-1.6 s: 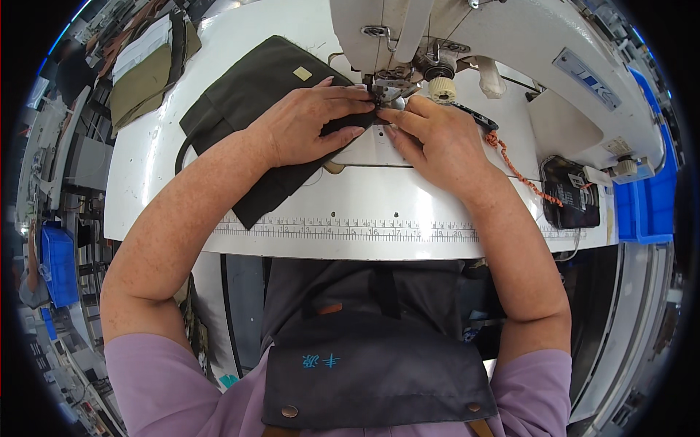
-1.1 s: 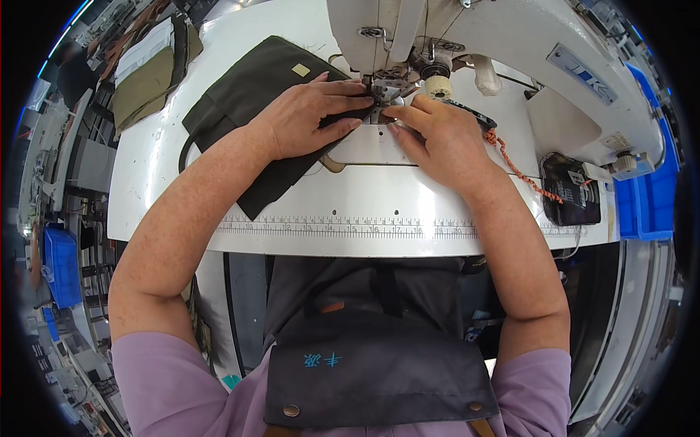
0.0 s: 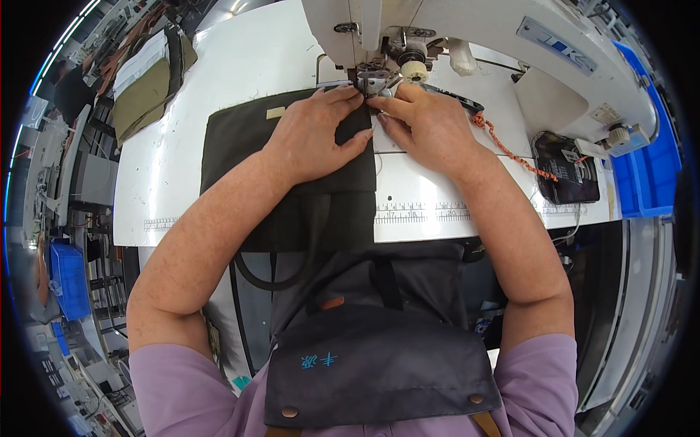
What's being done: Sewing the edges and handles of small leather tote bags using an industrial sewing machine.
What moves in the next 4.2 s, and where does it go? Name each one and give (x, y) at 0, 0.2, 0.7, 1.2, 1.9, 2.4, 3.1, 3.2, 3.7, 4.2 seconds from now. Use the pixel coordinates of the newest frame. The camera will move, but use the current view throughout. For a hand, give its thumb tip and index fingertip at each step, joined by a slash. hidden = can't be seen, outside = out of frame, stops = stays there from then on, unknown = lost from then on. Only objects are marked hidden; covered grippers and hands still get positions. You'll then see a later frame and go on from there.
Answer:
dark green tote bag: (282, 169) (281, 168) (291, 162) (296, 162) (290, 164) (291, 163) (304, 149) (304, 152) (304, 159) (297, 159)
left hand: (362, 132)/(357, 93) (361, 133)/(354, 92) (351, 208)/(356, 159) (349, 205)/(351, 157) (338, 186)/(359, 172) (340, 185)/(351, 179) (323, 156)/(327, 146) (325, 161)/(332, 151) (349, 187)/(360, 149) (345, 188)/(362, 146)
right hand: (384, 118)/(376, 105) (387, 119)/(380, 107) (440, 138)/(447, 134) (565, 195)/(577, 184) (389, 212)/(392, 186) (390, 198)/(393, 165) (366, 135)/(369, 132) (370, 143)/(371, 137) (378, 151)/(379, 144) (388, 152)/(389, 148)

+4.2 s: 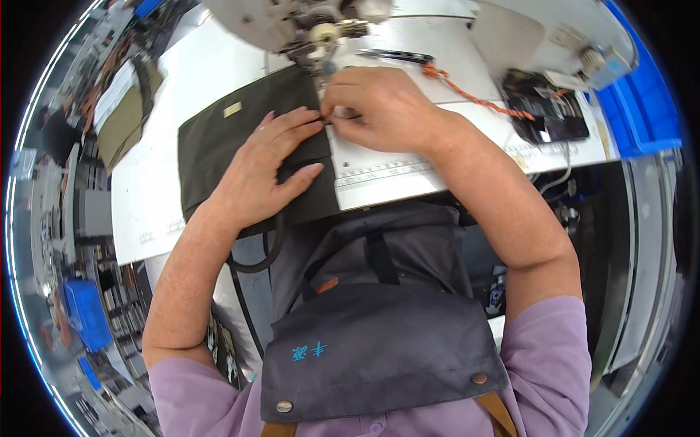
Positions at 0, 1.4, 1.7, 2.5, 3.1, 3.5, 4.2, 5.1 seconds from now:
dark green tote bag: (255, 147) (221, 105) (225, 102) (223, 105) (212, 88) (203, 164) (104, 365) (161, 375)
left hand: (307, 166)/(316, 123) (297, 105)/(309, 88) (294, 114)/(308, 98) (338, 133)/(307, 93) (330, 100)/(301, 70) (307, 213)/(289, 153) (106, 349)/(113, 337) (145, 374)/(157, 368)
right hand: (341, 122)/(342, 118) (339, 121)/(327, 107) (338, 118)/(331, 110) (338, 109)/(329, 90) (343, 91)/(337, 82) (343, 86)/(337, 79) (363, 86)/(350, 76) (377, 66)/(361, 58)

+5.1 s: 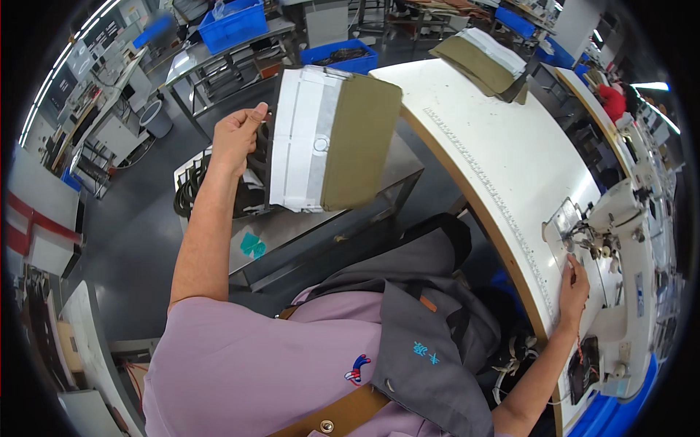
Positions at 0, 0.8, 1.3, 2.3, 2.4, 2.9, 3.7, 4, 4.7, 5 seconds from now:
dark green tote bag: (328, 140) (320, 99) (307, 139) hidden hidden (335, 134) stops
left hand: (262, 103)/(267, 119) (281, 78)/(280, 85) (274, 131)/(274, 126) (513, 162)/(518, 158) (534, 175)/(539, 169) (538, 182)/(541, 173) (538, 182)/(541, 174) (539, 182)/(542, 174) (542, 186)/(543, 177) (544, 189)/(545, 179)
right hand: (569, 268)/(570, 255) (572, 275)/(572, 265) (564, 277)/(567, 264) (553, 257)/(551, 254) (554, 258)/(552, 254) (582, 342)/(606, 303) unknown

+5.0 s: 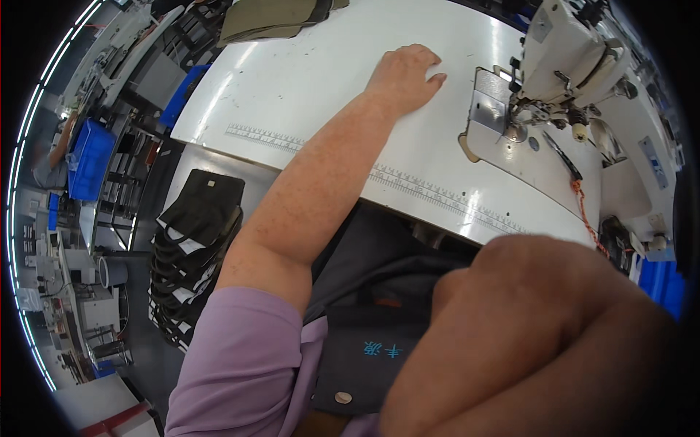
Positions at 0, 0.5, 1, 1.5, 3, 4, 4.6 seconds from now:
stack of olive tote bags: (284, 19) (284, 19) (284, 19) (284, 19) (284, 19) (286, 5) (280, 21)
left hand: (441, 77)/(435, 63) (441, 77)/(433, 64) (440, 77)/(433, 65) (436, 78)/(431, 66) (444, 91)/(439, 64) (298, 32)/(290, 31) (289, 60)/(271, 66)
right hand: outside (510, 435)/outside (529, 394)/(486, 404) (479, 428)/outside (400, 130)/(360, 96) (373, 111)/(365, 102) (374, 113)/(366, 107)

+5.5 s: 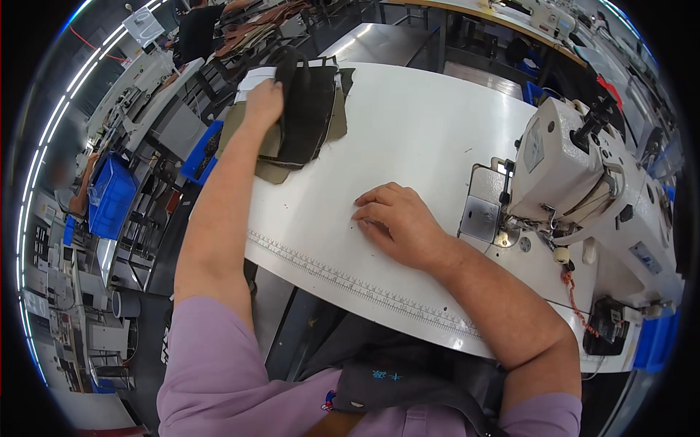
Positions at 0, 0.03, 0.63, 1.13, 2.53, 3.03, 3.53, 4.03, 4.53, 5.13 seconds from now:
dark green tote bag: (268, 104) (266, 100) (199, 92) (391, 308) (463, 360) (453, 333) (444, 308) (440, 295) (445, 299) (467, 335)
left hand: (285, 86)/(279, 87) (273, 83)/(271, 86) (127, 100)/(155, 90) (272, 200)/(293, 206) (340, 213)/(324, 213) (464, 299)/(460, 279) (467, 294)/(462, 285) (465, 297)/(464, 289) (466, 291)/(459, 287) (466, 282)/(465, 272)
right hand: (366, 224)/(360, 219) (366, 223)/(360, 219) (353, 203)/(352, 195) (432, 169)/(387, 191) (473, 307)/(479, 282) (472, 316)/(483, 278) (474, 320)/(486, 282) (472, 323)/(486, 283) unknown

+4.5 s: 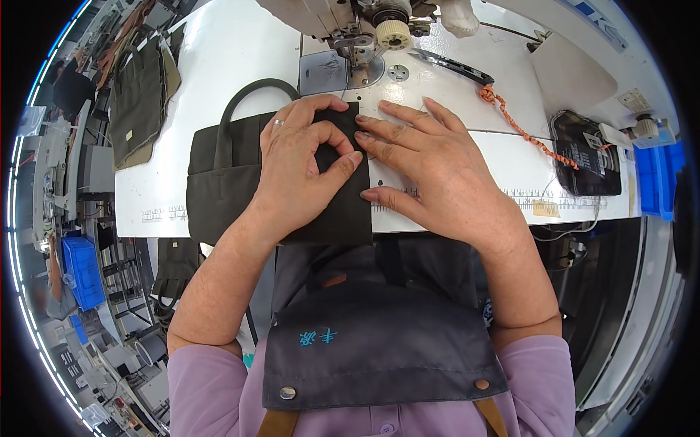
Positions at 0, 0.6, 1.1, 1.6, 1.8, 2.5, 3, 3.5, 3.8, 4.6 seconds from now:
dark green tote bag: (280, 177) (279, 182) (273, 184) (271, 178) (269, 158) (273, 129) (272, 127) (269, 127) stops
left hand: (351, 159)/(339, 158) (350, 149)/(342, 139) (359, 187)/(350, 145) (349, 157)/(343, 122) (346, 133)/(341, 100) (349, 101)/(342, 73) (351, 97)/(346, 69) stops

